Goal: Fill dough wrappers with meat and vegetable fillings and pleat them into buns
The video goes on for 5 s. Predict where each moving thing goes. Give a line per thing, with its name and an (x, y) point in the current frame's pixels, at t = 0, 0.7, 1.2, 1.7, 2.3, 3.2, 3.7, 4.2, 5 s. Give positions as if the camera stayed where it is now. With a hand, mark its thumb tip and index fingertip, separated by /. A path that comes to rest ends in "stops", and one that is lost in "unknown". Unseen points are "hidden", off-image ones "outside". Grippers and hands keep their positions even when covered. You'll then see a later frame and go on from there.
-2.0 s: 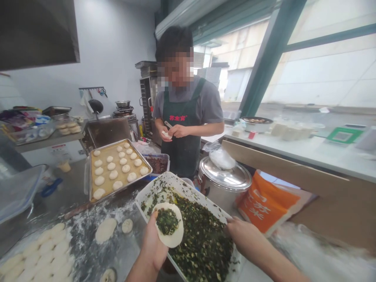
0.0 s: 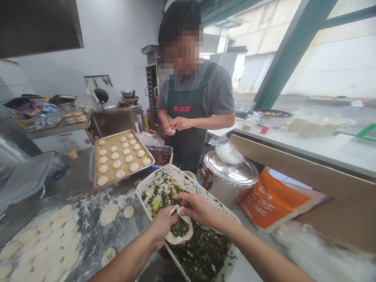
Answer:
vegetable-filled dough bun: (179, 226) (172, 209) (175, 218) (174, 212) (179, 215) (179, 213) (180, 218) (181, 210) (180, 219)
left hand: (183, 217)/(186, 209) (172, 202)/(175, 194) (182, 212)/(183, 210) (178, 208)/(182, 202) (180, 217)/(186, 207) (181, 205)/(183, 201) (182, 215)/(187, 208) (173, 193)/(183, 197) (172, 200)/(182, 207)
right hand: (183, 212)/(175, 205) (180, 198)/(181, 199) (184, 211)/(178, 208) (179, 204)/(179, 205) (185, 208)/(184, 211) (184, 209)/(183, 209) (185, 210)/(185, 211) (189, 202)/(190, 205) (187, 213)/(186, 214)

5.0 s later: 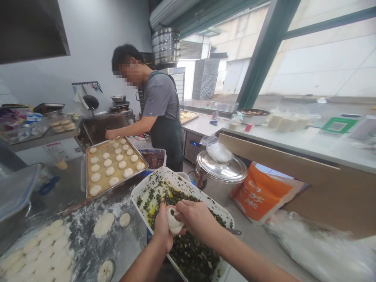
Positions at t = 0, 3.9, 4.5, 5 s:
vegetable-filled dough bun: (175, 220) (179, 228) (176, 221) (176, 223)
left hand: (166, 202)/(176, 208) (176, 211)/(180, 211) (165, 206)/(178, 206) (167, 206)/(178, 209)
right hand: (180, 213)/(180, 214) (184, 220)/(186, 219) (184, 216)/(183, 216) (185, 217)/(187, 217)

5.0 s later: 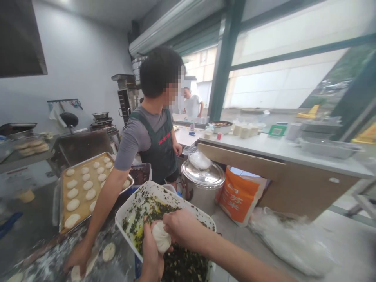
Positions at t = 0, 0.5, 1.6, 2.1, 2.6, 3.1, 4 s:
vegetable-filled dough bun: (161, 237) (160, 229) (156, 228) (158, 227) (159, 231) (160, 234) (159, 241)
left hand: (152, 220)/(163, 221) (151, 217)/(160, 213) (146, 216)/(160, 214) (149, 216)/(163, 219) (150, 216)/(165, 224) (150, 215)/(167, 226) (149, 220)/(166, 230)

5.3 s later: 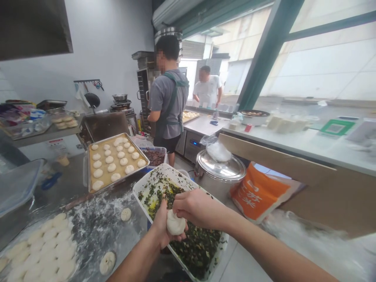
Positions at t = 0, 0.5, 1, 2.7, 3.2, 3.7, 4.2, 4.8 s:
vegetable-filled dough bun: (176, 222) (177, 215) (177, 213) (192, 218) (177, 220) (148, 232) (127, 233) (120, 253)
right hand: (180, 211)/(181, 214) (183, 204)/(182, 207) (185, 205)/(184, 207) (204, 217)/(207, 217) (188, 212)/(184, 216) (153, 223)/(155, 228) (132, 225)/(132, 229) (123, 261)/(116, 237)

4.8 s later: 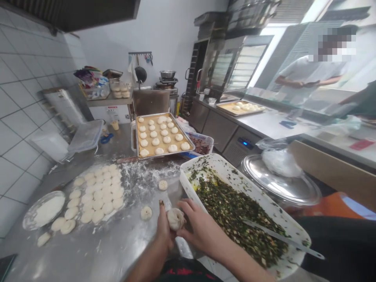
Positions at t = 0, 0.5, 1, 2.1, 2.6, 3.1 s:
vegetable-filled dough bun: (175, 219) (162, 223) (163, 201) (163, 205) stops
left hand: (164, 202)/(180, 212) (153, 208)/(168, 211) (135, 207)/(145, 209) (123, 209)/(131, 210) (128, 207)/(134, 208) (147, 201)/(147, 197)
right hand: (184, 229)/(177, 206) (163, 237)/(162, 203) (163, 209)/(164, 189) (162, 212)/(165, 195) (161, 211)/(164, 193) (169, 220)/(162, 208)

